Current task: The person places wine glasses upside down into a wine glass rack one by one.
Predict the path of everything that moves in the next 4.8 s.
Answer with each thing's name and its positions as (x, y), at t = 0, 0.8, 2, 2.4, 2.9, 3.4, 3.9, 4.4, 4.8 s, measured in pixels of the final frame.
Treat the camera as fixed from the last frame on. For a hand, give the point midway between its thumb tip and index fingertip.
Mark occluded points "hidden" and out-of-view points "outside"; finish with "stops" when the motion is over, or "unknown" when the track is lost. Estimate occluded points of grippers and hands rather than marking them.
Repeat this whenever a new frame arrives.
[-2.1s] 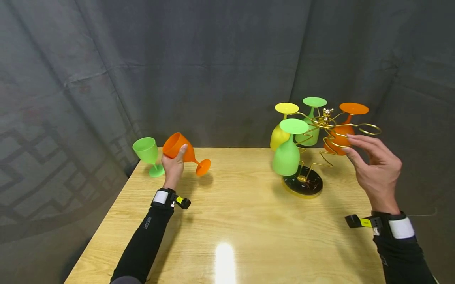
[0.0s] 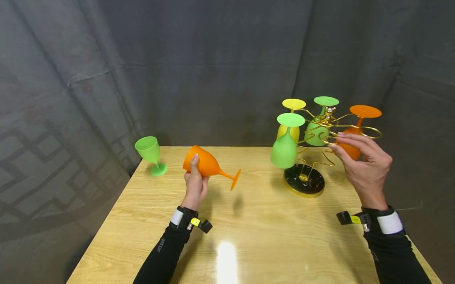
orange plastic wine glass: hidden (219, 165) (233, 164) (238, 165) (245, 164) (249, 163) (254, 163) (260, 163) (266, 163)

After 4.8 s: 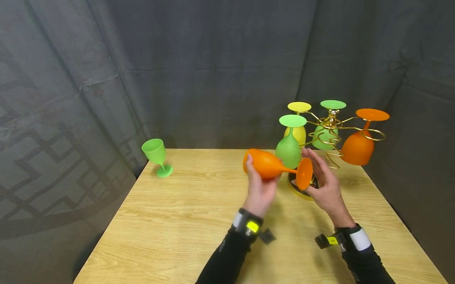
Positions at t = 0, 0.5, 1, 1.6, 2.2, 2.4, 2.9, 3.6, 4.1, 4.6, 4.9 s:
orange plastic wine glass: (269, 165) (273, 167) (275, 167) (276, 165) (283, 165) (286, 165) (293, 168) (293, 173) (293, 176) (291, 173) (288, 166)
left hand: (259, 154) (262, 157) (266, 157) (267, 155) (259, 154) (252, 153) (261, 155) (290, 176) (294, 181) (292, 178) (289, 171)
right hand: (307, 168) (296, 172) (293, 172) (296, 170) (306, 163) (309, 163) (310, 161) (306, 163) (303, 165) (301, 164) (304, 161)

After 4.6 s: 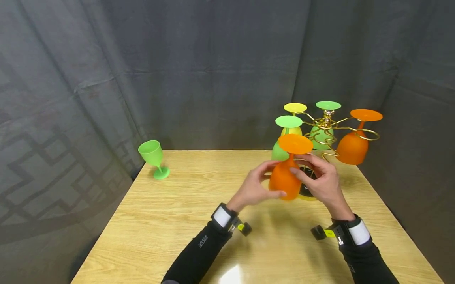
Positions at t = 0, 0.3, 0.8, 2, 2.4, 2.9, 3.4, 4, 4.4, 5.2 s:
orange plastic wine glass: (287, 173) (284, 166) (289, 160) (299, 155) (303, 154) (309, 154) (312, 155) (315, 158) (313, 162) (313, 166)
left hand: (289, 178) (286, 171) (289, 165) (300, 158) (304, 158) (312, 157) (316, 157) (317, 161) (316, 165) (315, 169)
right hand: (297, 164) (300, 161) (301, 163) (311, 159) (315, 158) (321, 157) (325, 159) (328, 163) (325, 166) (324, 170)

